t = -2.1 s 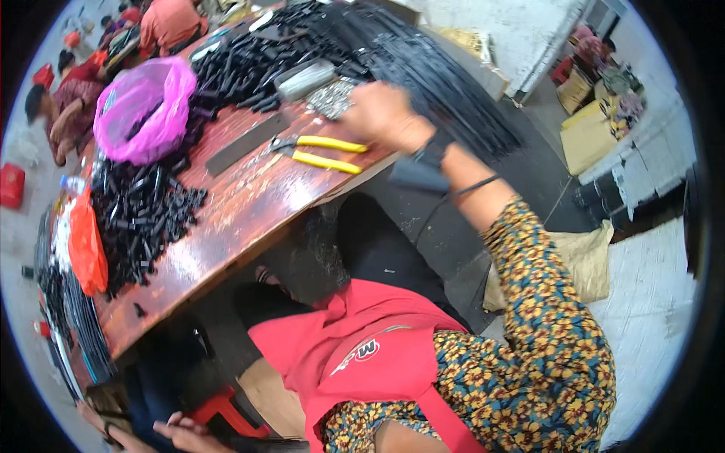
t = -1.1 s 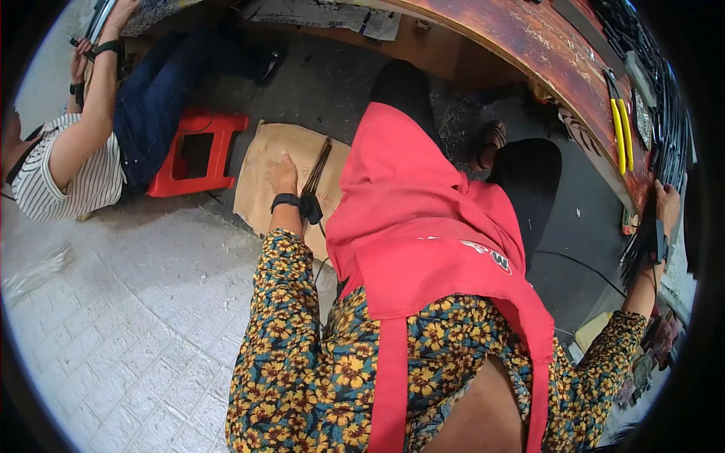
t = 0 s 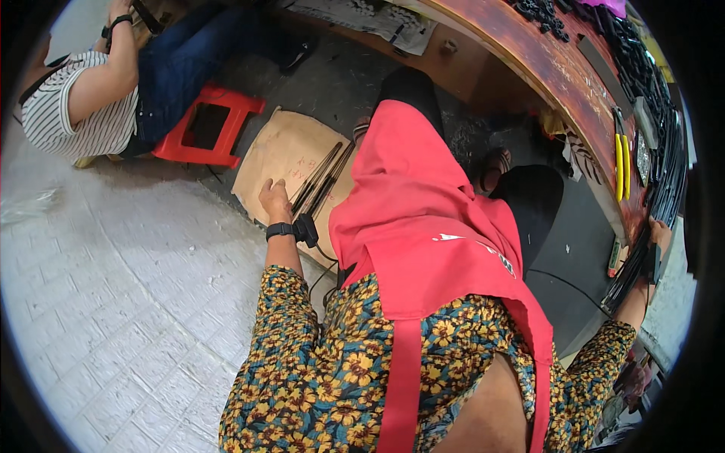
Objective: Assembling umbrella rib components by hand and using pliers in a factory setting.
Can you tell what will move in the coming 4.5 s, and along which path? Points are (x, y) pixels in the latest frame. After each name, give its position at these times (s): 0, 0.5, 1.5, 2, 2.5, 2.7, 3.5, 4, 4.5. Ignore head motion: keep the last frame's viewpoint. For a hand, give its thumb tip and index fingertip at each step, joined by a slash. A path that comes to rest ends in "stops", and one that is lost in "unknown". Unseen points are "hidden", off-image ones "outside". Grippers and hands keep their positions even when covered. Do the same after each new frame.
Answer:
bundle of black umbrella ribs: hidden hidden hidden (683, 207) hidden hidden (686, 211) (680, 148) (680, 169)
left hand: (282, 180)/(271, 179) (288, 156)/(282, 153) (327, 74)/(318, 60) (485, 63)/(484, 51) (592, 141)/(589, 137) (619, 186)/(621, 179) (623, 175)/(621, 171) unknown
right hand: (651, 217)/(653, 222) (658, 220)/(659, 225) (666, 227)/(664, 227) (681, 220)/(679, 222) unknown

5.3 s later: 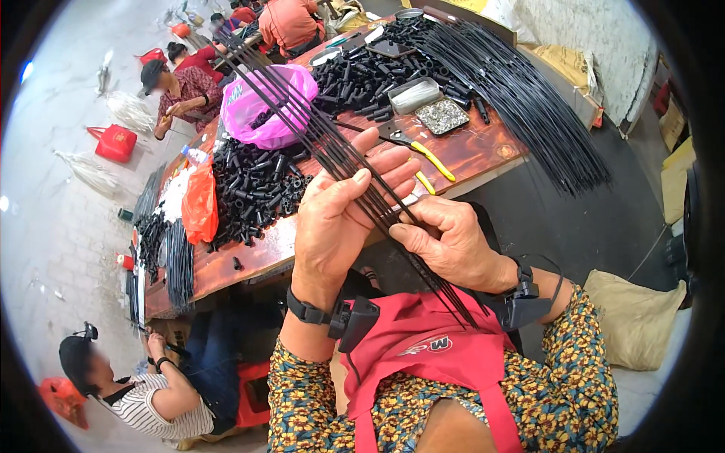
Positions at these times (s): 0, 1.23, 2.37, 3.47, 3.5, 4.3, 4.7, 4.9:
bundle of black umbrella ribs: (353, 178) (315, 197) (350, 164) (329, 141) (332, 148) (324, 122) (342, 188) (352, 210)
left hand: (364, 169)/(374, 135) (305, 176)/(322, 138) (342, 137)/(357, 114) (324, 119)/(339, 109) (330, 128)/(343, 118) (323, 101)/(339, 91) (375, 203)/(388, 198) (385, 217)/(394, 206)
right hand: (396, 224)/(412, 230) (510, 120)/(513, 120) (414, 226)/(418, 208) (368, 191)/(369, 190) (372, 197)/(371, 196) (355, 179)/(358, 179) (388, 247)/(392, 247) (397, 255)/(398, 255)

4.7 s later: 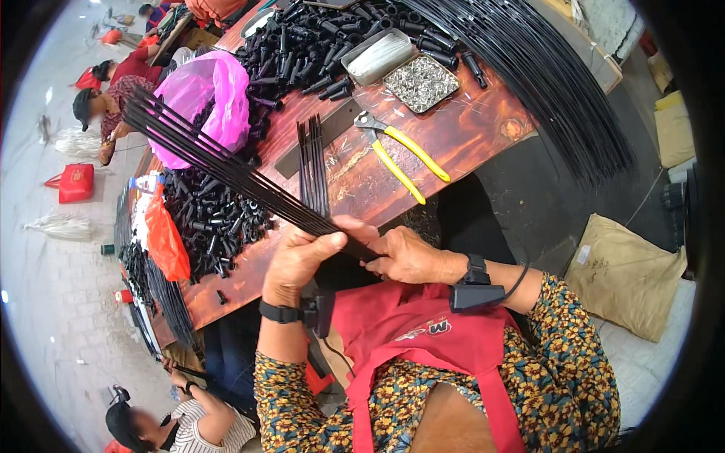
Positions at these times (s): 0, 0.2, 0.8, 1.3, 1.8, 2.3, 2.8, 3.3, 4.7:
bundle of black umbrella ribs: (300, 215) (320, 226) (330, 230) (315, 226) (325, 266) (321, 266) (319, 253) (316, 253) (306, 258)
left hand: (342, 239)/(357, 224) (358, 242)/(366, 223) (318, 270)/(294, 214) (257, 234)/(262, 179) (256, 239)/(272, 214) (266, 263)/(282, 232) (254, 263)/(270, 236) (261, 260)/(278, 235) (258, 246)/(277, 212)
right hand: (368, 267)/(373, 262) (380, 259)/(382, 256) (379, 244)/(386, 240) (381, 246)/(385, 241) (405, 242)/(413, 230) (302, 156)/(303, 150) (302, 150)/(299, 141) (306, 137)/(312, 137) (348, 68)/(350, 61)

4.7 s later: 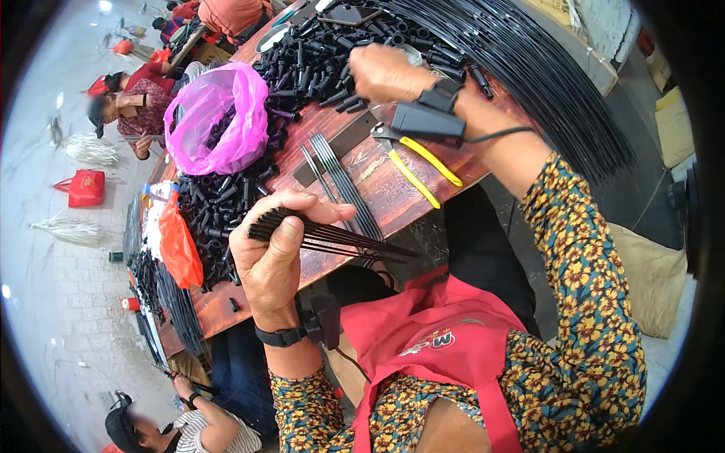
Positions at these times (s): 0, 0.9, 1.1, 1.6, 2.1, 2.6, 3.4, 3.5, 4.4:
thin silver wire: hidden (384, 65) (323, 157) (297, 186) (301, 186) (295, 188) (281, 197) (282, 194) (289, 193)
left hand: (292, 224)/(309, 197) (302, 195)/(321, 176) (298, 191)/(316, 174) unknown
right hand: (364, 81)/(365, 74) (391, 53)/(387, 54) (371, 138)/(340, 141) (371, 175)/(340, 182) (359, 160)/(317, 171) (338, 166)/(306, 171) (321, 180)/(294, 185) (322, 177)/(296, 182) (325, 168)/(296, 175)

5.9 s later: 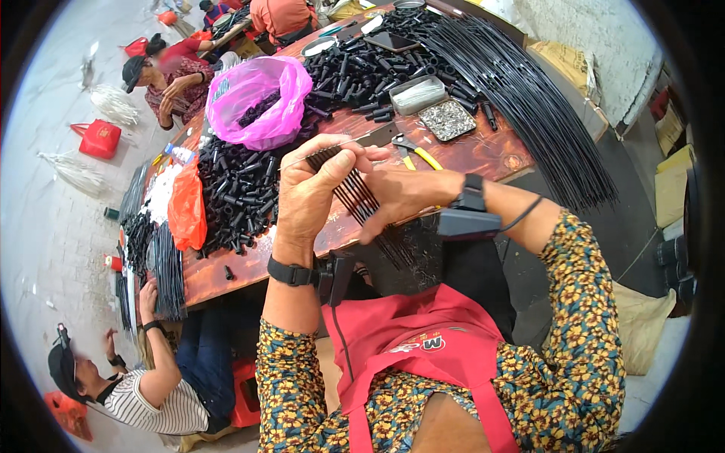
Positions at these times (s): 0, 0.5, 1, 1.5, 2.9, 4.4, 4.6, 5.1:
bundle of black umbrella ribs: (360, 202) (355, 229) (377, 247) (377, 240) hidden (384, 261) (383, 259) (382, 253)
thin silver wire: (317, 154) (295, 222) (365, 382) (314, 228) hidden (359, 413) (336, 358) (294, 233)
left hand: (349, 154)/(360, 149) (371, 191)/(347, 153) unknown
right hand: (365, 237)/(366, 216) (356, 249)/(355, 231) (386, 289)/(379, 279) (431, 90)/(425, 89) (380, 139)/(376, 136) (382, 133)/(370, 135) (373, 136)/(363, 136) (394, 107)/(398, 101)

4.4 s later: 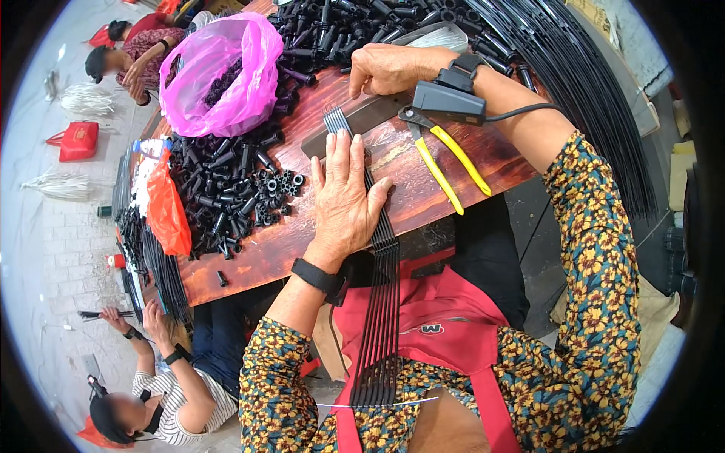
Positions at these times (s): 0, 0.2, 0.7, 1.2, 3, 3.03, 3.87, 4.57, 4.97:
thin silver wire: (374, 405) (345, 358) (281, 225) (343, 354) (354, 386) (358, 388) (328, 301) hidden hidden
right hand: (369, 91)/(355, 93) (358, 96)/(346, 97) (380, 59)/(385, 51) (424, 31)/(423, 32) (369, 93)/(354, 89) (369, 93)/(354, 89) (381, 82)/(349, 86) (377, 85)/(345, 94) (371, 85)/(344, 93)

